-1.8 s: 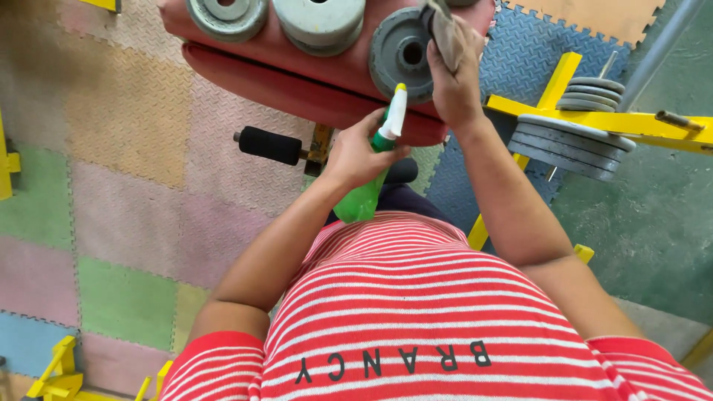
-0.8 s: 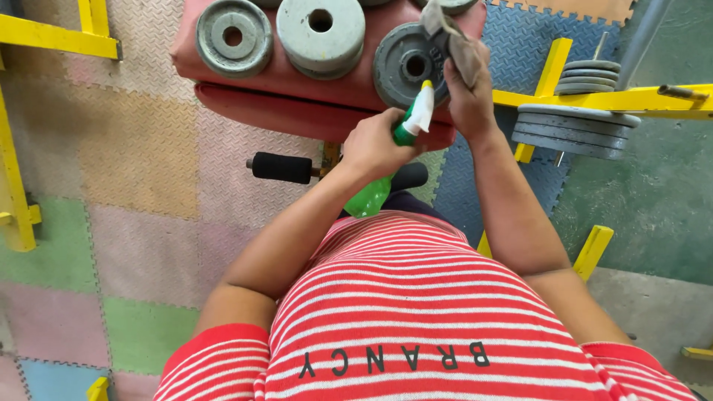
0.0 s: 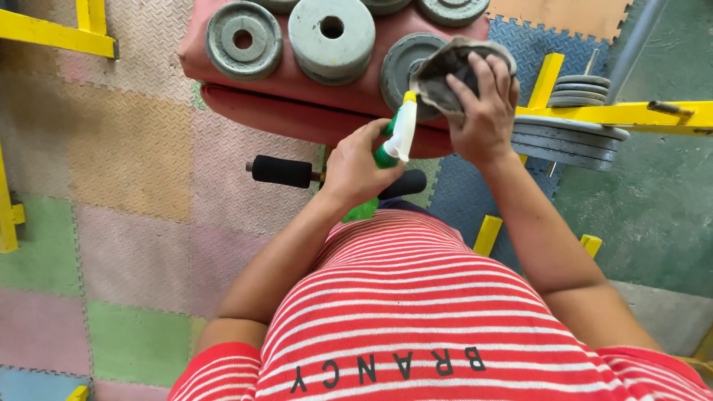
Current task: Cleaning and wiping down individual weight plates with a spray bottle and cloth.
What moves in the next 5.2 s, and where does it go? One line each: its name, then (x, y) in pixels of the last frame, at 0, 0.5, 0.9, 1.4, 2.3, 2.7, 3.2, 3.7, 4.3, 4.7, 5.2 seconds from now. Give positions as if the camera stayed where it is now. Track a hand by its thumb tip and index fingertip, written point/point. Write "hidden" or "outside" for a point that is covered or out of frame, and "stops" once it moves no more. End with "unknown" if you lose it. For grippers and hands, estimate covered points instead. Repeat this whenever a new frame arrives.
green spray bottle: (375, 170) (371, 171) (373, 172) (372, 175) (384, 171) (398, 164) (377, 165) (375, 171) (371, 174) stops
gray-brown cleaning cloth: (459, 76) (412, 73) (457, 68) (403, 64) (455, 65) (487, 50) (413, 55) (455, 74) (412, 72) (423, 67) (415, 54)
left hand: (402, 162)/(390, 120) (395, 160)/(382, 118) (399, 163)/(386, 118) (397, 165)/(386, 121) (414, 168)/(405, 120) (427, 156)/(417, 130) (401, 158)/(384, 116) (401, 165)/(391, 120) (398, 166)/(388, 122) (398, 168)/(389, 124) (393, 170)/(384, 126)
right hand: (444, 104)/(450, 78) (390, 115)/(397, 78) (443, 96)/(449, 68) (383, 102)/(379, 56) (456, 95)/(454, 61) (495, 65)/(487, 57) (405, 91)/(403, 53) (447, 106)/(449, 77) (403, 107)/(405, 68) (398, 109)/(422, 57) (386, 109)/(409, 28)

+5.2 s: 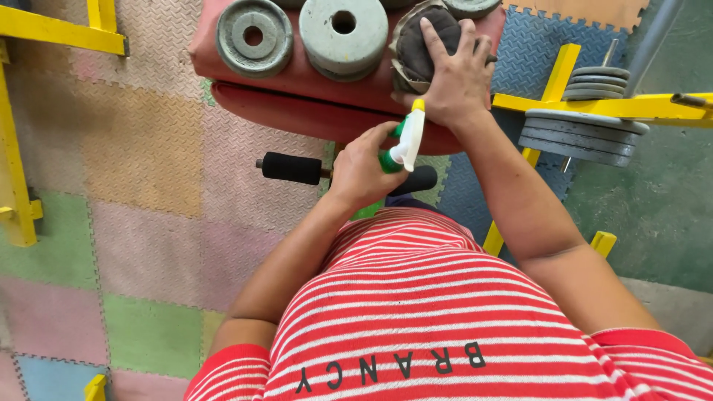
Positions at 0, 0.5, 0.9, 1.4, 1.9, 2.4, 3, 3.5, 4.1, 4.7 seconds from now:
green spray bottle: (381, 175) (378, 174) (379, 171) (384, 170) (381, 170) (390, 169) (400, 164) (408, 160) (384, 156) (408, 150)
gray-brown cleaning cloth: (429, 47) (429, 42) (459, 26) (503, 12) (493, 31) (483, 35) (504, 66) (527, 56) (506, 52) (506, 51)
dark gray 2.5 lb weight plate: (433, 69) (433, 69) (453, 42) (463, 47) (444, 66) stops
left hand: (406, 168)/(397, 122) (405, 167)/(396, 121) (406, 163)/(395, 118) (411, 165)/(402, 117) (407, 164)/(397, 117) (417, 164)/(410, 118) (427, 159)/(419, 120) (434, 155)/(427, 128) (406, 147)/(395, 124) (434, 139)/(427, 112)
right hand: (398, 104)/(423, 20) (411, 97)/(424, 20) (453, 65)/(453, 18) (488, 25)/outside (471, 40)/(476, 20) (477, 41)/(480, 31) (496, 72)/(507, 58) (516, 62)/(530, 46) (497, 57)/(507, 39) (496, 57)/(505, 36)

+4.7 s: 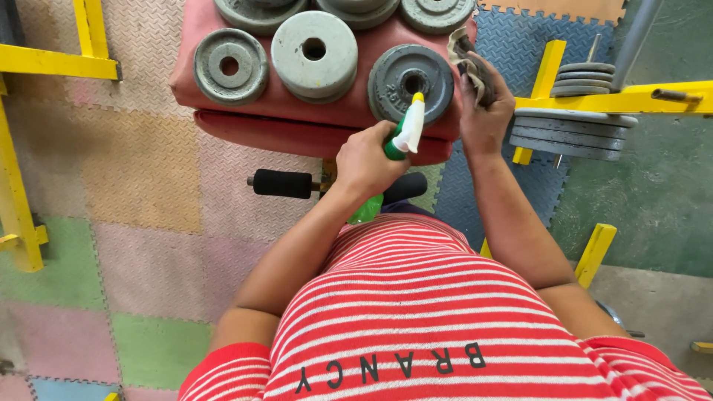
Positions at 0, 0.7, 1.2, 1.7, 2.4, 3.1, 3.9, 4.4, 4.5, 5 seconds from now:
green spray bottle: (383, 169) (352, 177) (367, 177) (371, 179) (373, 178) (369, 171) (414, 61) outside stops
gray-brown cleaning cloth: (471, 69) (420, 107) (426, 62) (452, 89) (388, 75) (405, 87) (413, 94) (416, 80) (404, 108) (443, 72)
left hand: (407, 158)/(399, 131) (374, 166)/(354, 130) (389, 169)/(376, 130) (396, 171)/(386, 129) (396, 169)/(382, 127) (394, 165)/(379, 116) unknown
right hand: (462, 75)/(470, 56) (397, 139)/(403, 114) (407, 90)/(411, 65) (425, 117)/(434, 95) (380, 116)/(365, 80) (386, 145)/(380, 100) (403, 129)/(395, 101) (391, 119)/(394, 76) (385, 142)/(377, 104) (417, 110)/(426, 75)

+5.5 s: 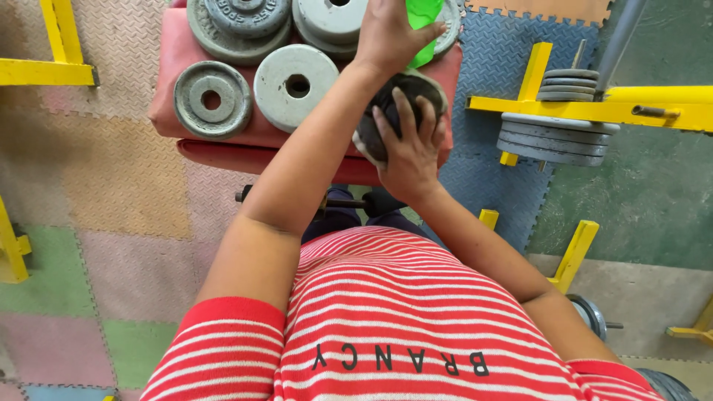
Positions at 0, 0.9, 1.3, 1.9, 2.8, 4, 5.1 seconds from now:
green spray bottle: (419, 38) (399, 60) (381, 56) (371, 63) (381, 75) stops
gray-brown cleaning cloth: (401, 114) (444, 109) (401, 121) (425, 103) (430, 92) (440, 110) (444, 110)
right hand: (365, 145)/(376, 110) (449, 117)/(439, 98) (375, 158)/(378, 120) (392, 132)/(405, 101) (417, 113)/(435, 83) (420, 142)/(427, 108) (439, 119)/(438, 92)

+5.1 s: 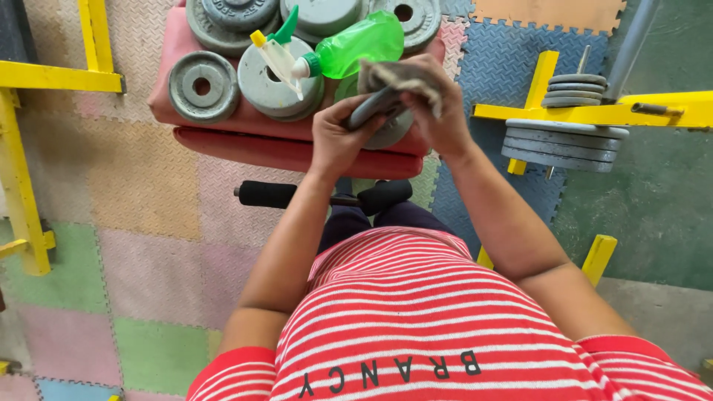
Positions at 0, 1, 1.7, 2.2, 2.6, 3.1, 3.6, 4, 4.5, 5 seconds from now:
gray-brown cleaning cloth: (403, 82) (394, 101) (369, 117) (420, 102) (373, 137) (399, 95) (353, 140) (381, 129) (383, 123) (430, 113)
dark gray 2.5 lb weight plate: (377, 106) (361, 118) (360, 124) (379, 107) (362, 104) (384, 108) (350, 128) (362, 128) (371, 123) (401, 116)
left hand: (382, 117)/(376, 96) (364, 130)/(354, 115) (364, 127)/(349, 101) (373, 126)/(372, 89) (355, 112)/(357, 80) (367, 108)/(375, 95) (337, 105)/(346, 80) (341, 106)/(343, 74) (345, 100)/(359, 69) (383, 103)/(385, 76)
right hand: (398, 91)/(397, 66) (383, 121)/(386, 88) (366, 132)/(361, 95) (393, 124)/(391, 99) (359, 175)/(364, 139) (387, 118)/(396, 88) (345, 184)/(354, 122) (366, 175)/(382, 118) (377, 166)/(382, 109) (411, 140)/(427, 110)

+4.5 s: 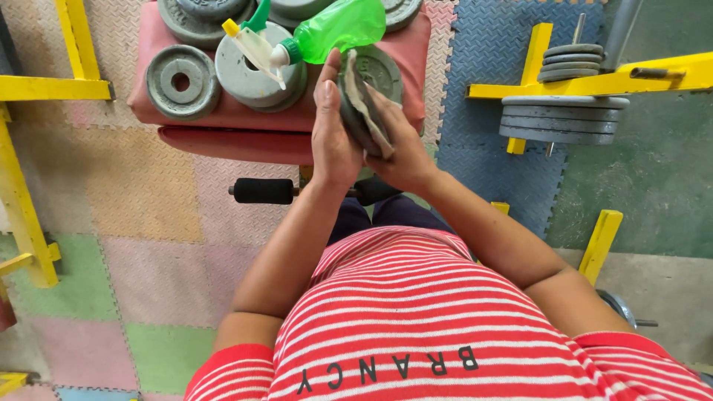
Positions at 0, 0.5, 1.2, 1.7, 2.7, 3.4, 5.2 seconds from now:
gray-brown cleaning cloth: (367, 108) (415, 94) (488, 196) (560, 306) outside outside outside
dark gray 2.5 lb weight plate: (354, 109) (386, 100) (450, 213) (523, 296) outside outside hidden
left hand: (324, 86)/(337, 52) (365, 87)/(365, 58) (425, 219)/(424, 194) (504, 299)/(506, 279) outside outside unknown
right hand: (365, 154)/(364, 93) (398, 124)/(412, 91) (478, 200)/(510, 179) (533, 313)/(571, 300) outside outside outside

